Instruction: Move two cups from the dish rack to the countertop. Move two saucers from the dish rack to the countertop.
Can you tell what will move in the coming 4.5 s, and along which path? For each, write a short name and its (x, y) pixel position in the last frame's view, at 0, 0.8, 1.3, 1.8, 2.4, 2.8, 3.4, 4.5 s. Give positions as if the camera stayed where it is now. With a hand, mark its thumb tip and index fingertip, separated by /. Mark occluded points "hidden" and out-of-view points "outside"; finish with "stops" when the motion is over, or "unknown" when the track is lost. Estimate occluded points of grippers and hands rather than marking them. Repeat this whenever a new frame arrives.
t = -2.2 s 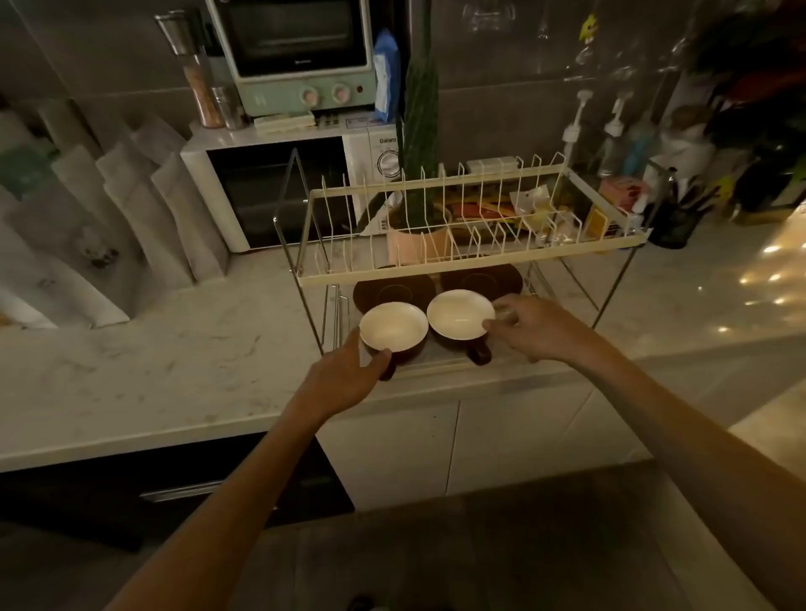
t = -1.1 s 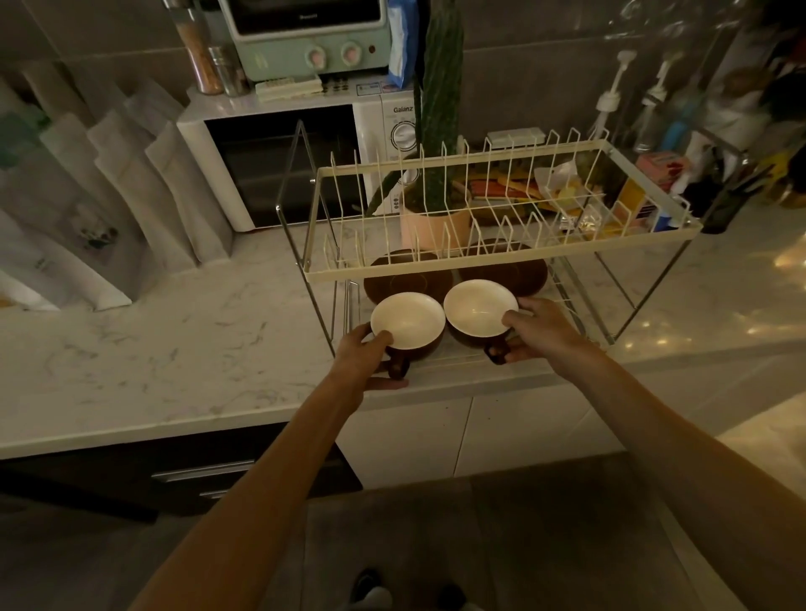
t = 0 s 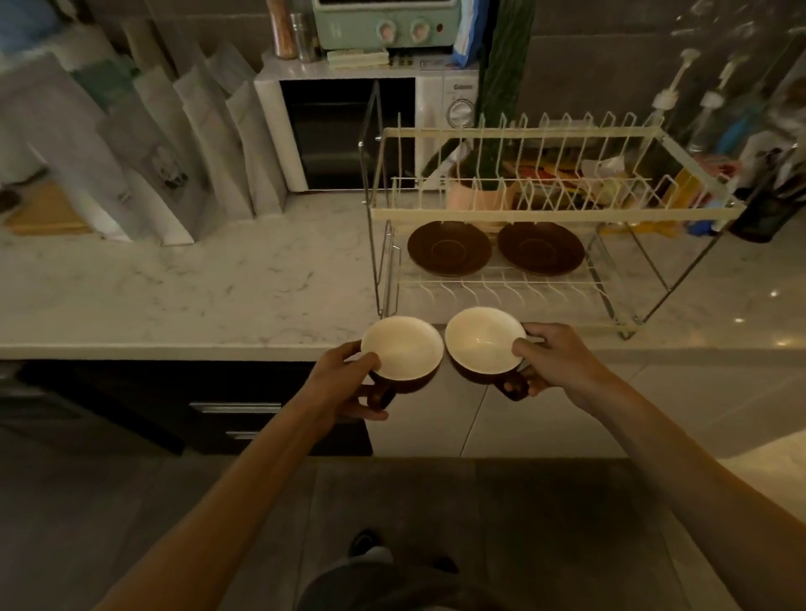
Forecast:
brown cup with white interior: (403, 353) (204, 327) (138, 301) (125, 297) stops
brown cup with white interior: (485, 345) (303, 318) (233, 275) (205, 271) (193, 269) stops
left hand: (381, 363)/(374, 343) (185, 339)/(181, 332) (125, 313)/(115, 316) (111, 307)/(102, 311) (109, 303)/(100, 306) (94, 298)/(79, 306) (212, 290)/(208, 275) (456, 277)/(447, 258)
right hand: (515, 347)/(506, 324) (330, 314)/(328, 296) (254, 274)/(259, 264) (224, 275)/(227, 268) (211, 272)/(219, 266) (199, 256)/(224, 252) (251, 252)/(258, 246) (459, 281)/(466, 268)

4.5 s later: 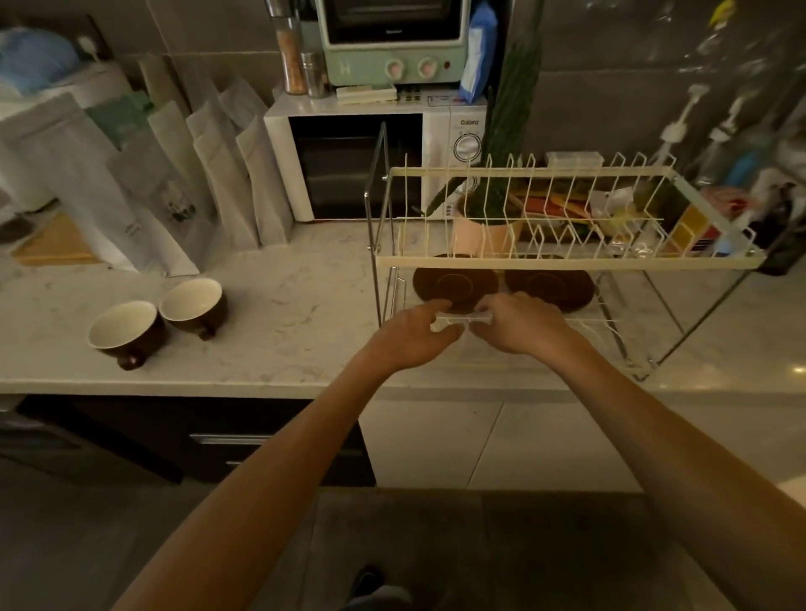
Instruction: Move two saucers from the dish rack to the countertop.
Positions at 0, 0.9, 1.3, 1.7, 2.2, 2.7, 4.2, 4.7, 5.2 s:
brown saucer: (455, 283) (452, 285) (455, 285) (457, 284) (467, 320) (454, 370) (297, 305) (308, 287) (309, 285)
left hand: (463, 323)/(454, 300) (442, 284)/(426, 283) unknown

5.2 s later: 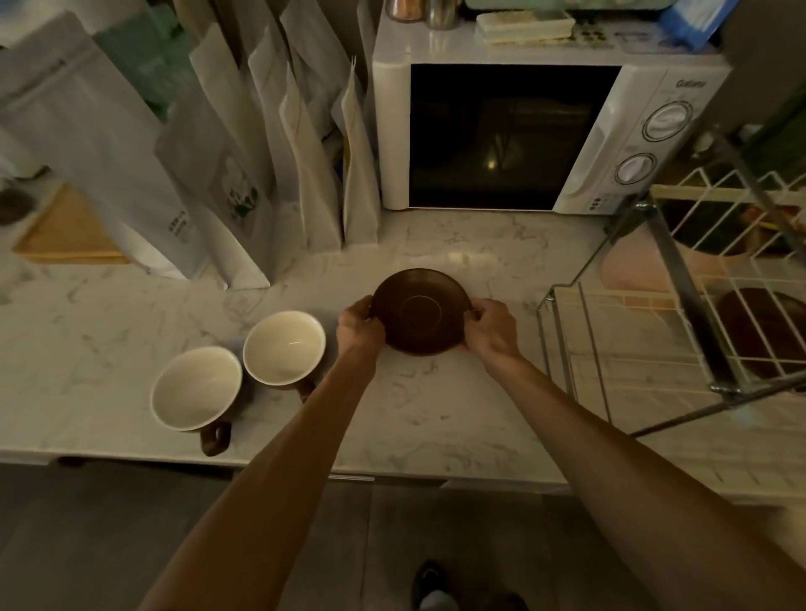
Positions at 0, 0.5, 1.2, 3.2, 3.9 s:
brown saucer: (766, 334) (766, 334) (766, 334) hidden (731, 358)
left hand: (373, 325)/(379, 302) (384, 318)/(371, 300) (442, 469)/(436, 408) unknown
right hand: (468, 314)/(457, 310) (467, 306)/(468, 310) (492, 443)/(484, 399) unknown

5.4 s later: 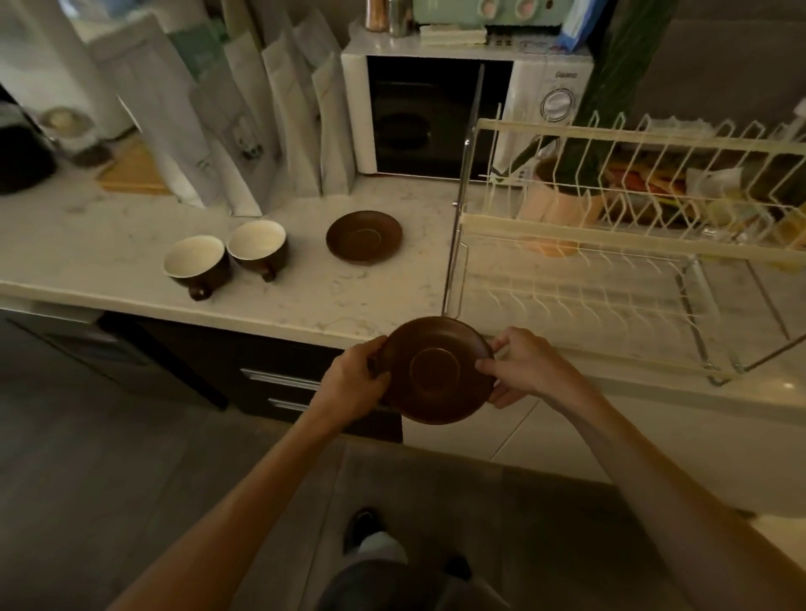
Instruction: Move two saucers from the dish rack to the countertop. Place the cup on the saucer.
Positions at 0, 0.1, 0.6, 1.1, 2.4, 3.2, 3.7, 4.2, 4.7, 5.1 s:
brown cup with white interior: (258, 246) (258, 246) (258, 246) (258, 246) (258, 246) (258, 244) (265, 236) (319, 214) (354, 214) (360, 219)
brown saucer: (435, 369) (414, 366) (344, 314) (342, 302) (340, 293) stops
left hand: (392, 371)/(401, 343) (373, 365)/(383, 336) (311, 316)/(319, 286) (313, 304)/(321, 279) (271, 272)/(274, 263) (240, 253)/(247, 260) (245, 243)/(253, 245) (294, 218)/(294, 208) (328, 216)/(331, 209) (337, 221)/(339, 215)
right hand: (477, 364)/(481, 357) (456, 360)/(460, 351) (383, 313)/(392, 308) (382, 302)/(391, 295) (356, 240)/(375, 245) (276, 234)/(283, 232) (290, 233)/(291, 233) (345, 212)/(344, 215) (378, 214)/(375, 218) (382, 221)/(381, 224)

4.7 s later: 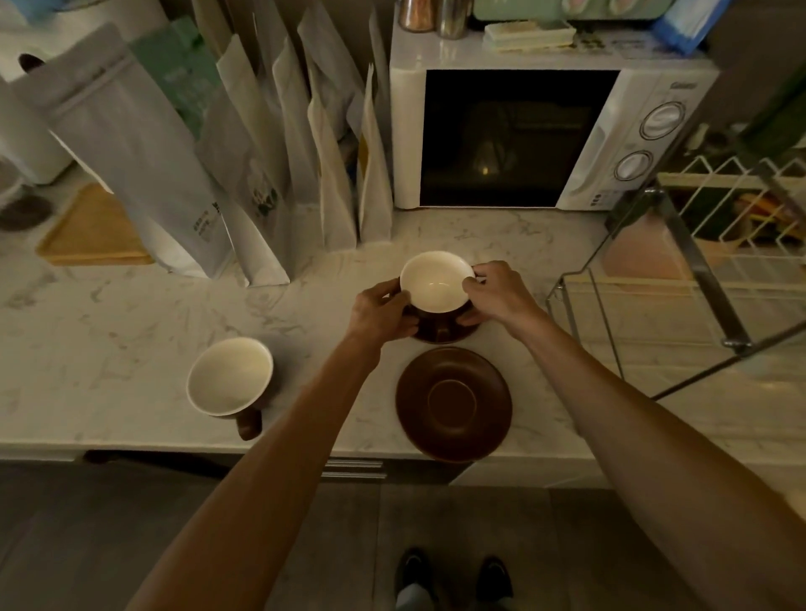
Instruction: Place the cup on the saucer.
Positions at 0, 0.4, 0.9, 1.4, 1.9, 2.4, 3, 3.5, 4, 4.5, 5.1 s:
brown cup with white interior: (232, 380) (232, 380) (232, 380) (232, 380) (232, 380) (232, 380) (232, 380) (240, 380) (316, 374) (431, 387) (459, 397)
left hand: (407, 295)/(401, 280) (414, 296)/(407, 283) (413, 292)/(404, 281) (411, 292)/(405, 282) (371, 291)/(364, 271) (179, 403)/(152, 373) (197, 393)/(182, 385) (210, 395)/(197, 377) (285, 387)/(273, 361) (403, 396)/(389, 367) (435, 403)/(421, 374)
right hand: (470, 284)/(461, 285) (470, 289)/(463, 289) (467, 287)/(461, 285) (466, 286)/(463, 284) (433, 260)/(446, 250) (271, 354)/(269, 324) (256, 365)/(264, 341) (274, 368)/(266, 351) (354, 363)/(347, 337) (468, 379)/(455, 353) (493, 391)/(484, 363)

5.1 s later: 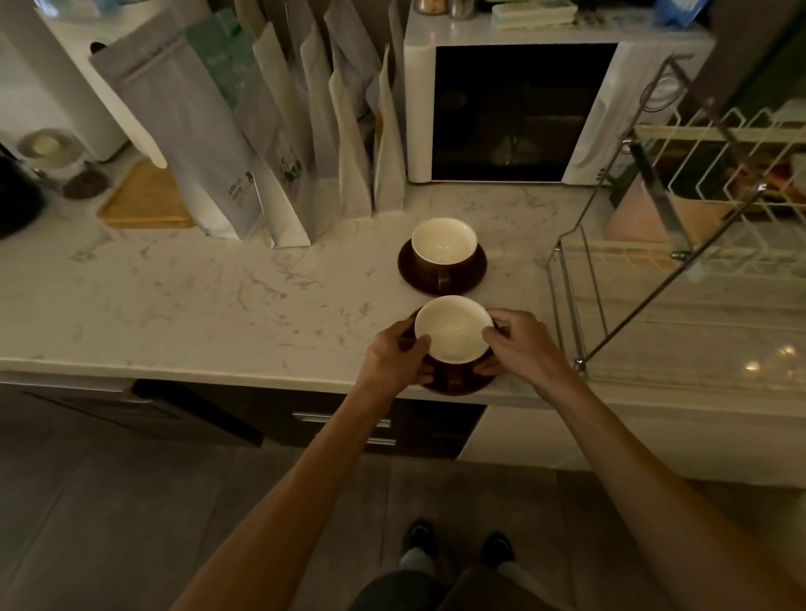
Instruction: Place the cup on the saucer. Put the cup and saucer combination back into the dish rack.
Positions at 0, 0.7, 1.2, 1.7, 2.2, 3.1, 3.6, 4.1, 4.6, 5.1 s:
brown cup with white interior: (453, 334) (454, 333) (454, 333) (454, 343) (495, 408) outside outside outside outside outside
brown saucer: (455, 363) (455, 363) (453, 353) (453, 365) (490, 428) (774, 461) outside outside outside outside
left hand: (432, 337)/(422, 315) (419, 326)/(406, 311) (420, 323)/(414, 317) (420, 340)/(418, 329) (455, 406)/(449, 379) (749, 425)/(736, 397) (805, 347)/(775, 325) outside/(799, 293) outside/(784, 279) outside
right hand: (485, 329)/(479, 308) (490, 316)/(496, 303) (488, 318)/(490, 310) (486, 330)/(484, 320) (536, 392)/(525, 375) outside outside outside outside outside

